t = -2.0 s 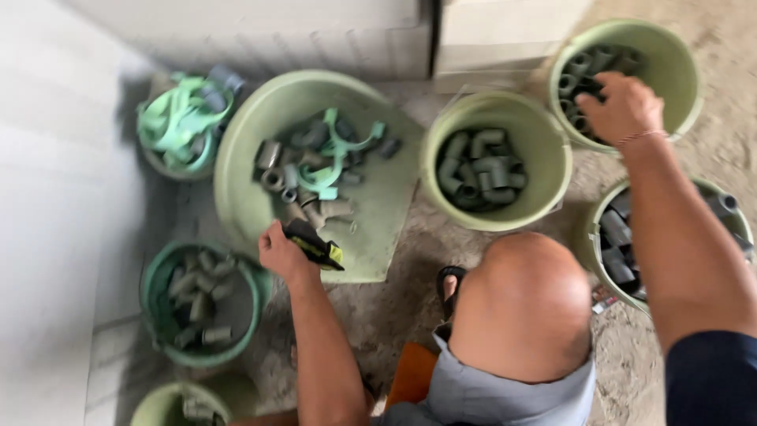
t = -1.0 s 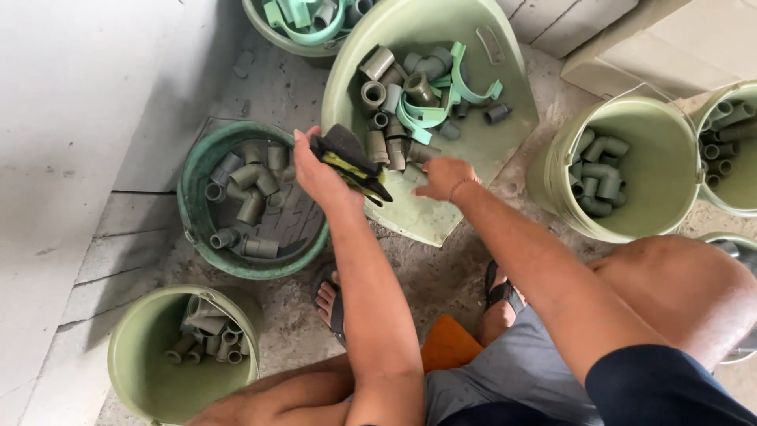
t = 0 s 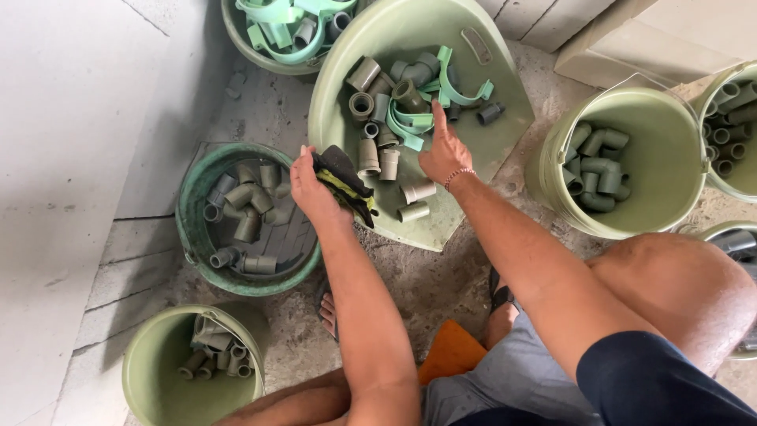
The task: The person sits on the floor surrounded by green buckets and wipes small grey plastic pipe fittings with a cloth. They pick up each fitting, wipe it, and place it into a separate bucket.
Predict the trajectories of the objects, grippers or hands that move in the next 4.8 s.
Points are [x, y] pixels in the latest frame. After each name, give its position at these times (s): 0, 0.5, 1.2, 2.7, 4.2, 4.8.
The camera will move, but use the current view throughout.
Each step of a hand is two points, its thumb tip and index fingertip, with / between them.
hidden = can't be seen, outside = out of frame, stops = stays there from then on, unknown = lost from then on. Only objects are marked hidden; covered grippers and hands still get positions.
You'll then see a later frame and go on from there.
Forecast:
yellow-green and black cloth: [344, 185] [350, 181] [358, 185] [456, 150] [498, 154] [425, 249]
grey threaded pipe adapter: [418, 192] [416, 190] [421, 170] [421, 170] [421, 170] hidden
small grey pipe coupling: [413, 212] [413, 212] [402, 183] hidden [415, 212] [415, 212]
left hand: [305, 150]/[313, 151] [313, 149]/[320, 150] [323, 151]/[330, 150] [382, 173]/[355, 142] [233, 194]/[222, 166] [363, 194]/[382, 174]
right hand: [425, 157]/[432, 113] [412, 202]/[414, 172] [406, 197]/[404, 184] [449, 165]/[463, 99] [515, 51]/[509, 34] [441, 266]/[426, 197]

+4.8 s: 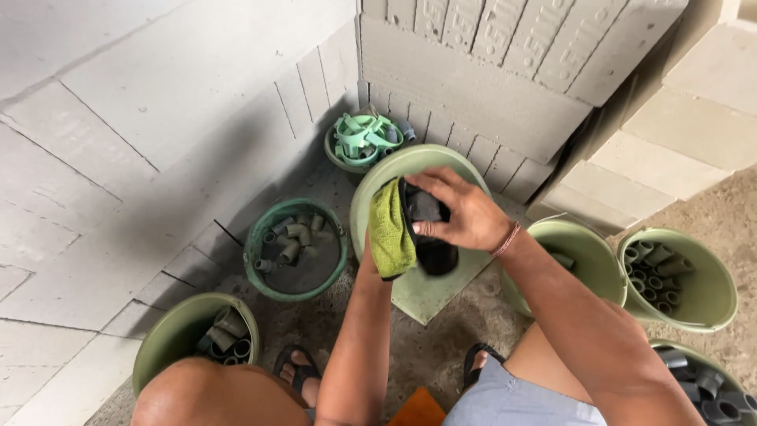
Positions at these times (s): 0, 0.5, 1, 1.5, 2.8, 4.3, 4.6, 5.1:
yellow-green and black cloth: [408, 228] [409, 235] [409, 253] [431, 303] [477, 229] [421, 250] [397, 242] [389, 260]
grey straight pipe socket: hidden hidden hidden hidden [446, 177] [394, 211] [380, 212] [377, 224]
left hand: [382, 196]/[394, 195] [398, 199]/[397, 208] [383, 199]/[394, 207] [368, 197]/[382, 211] [420, 208]/[425, 209] [372, 199]/[384, 194] [378, 201]/[377, 196] [379, 200]/[391, 207]
right hand: [413, 226]/[410, 179] [406, 211]/[405, 190] [405, 205]/[420, 188] [406, 279]/[384, 225] [455, 161]/[455, 185] [404, 237]/[397, 229] [390, 239]/[412, 234] [384, 258]/[420, 248]

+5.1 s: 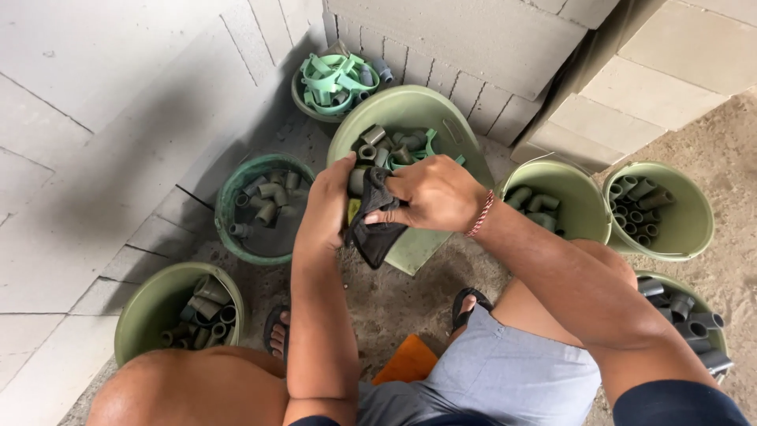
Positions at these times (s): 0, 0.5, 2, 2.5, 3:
yellow-green and black cloth: [374, 220] [374, 224] [370, 155] [385, 171] [387, 208]
grey straight pipe socket: [358, 181] [357, 180] [345, 151] [351, 156] hidden
left hand: [358, 154]/[372, 161] [335, 162]/[358, 167] [317, 145]/[326, 141] [328, 150]/[334, 145] [359, 153]/[363, 152]
right hand: [369, 218]/[406, 204] [374, 214]/[391, 197] [389, 158]/[387, 141] [441, 93]/[436, 113] [386, 191]/[388, 163]

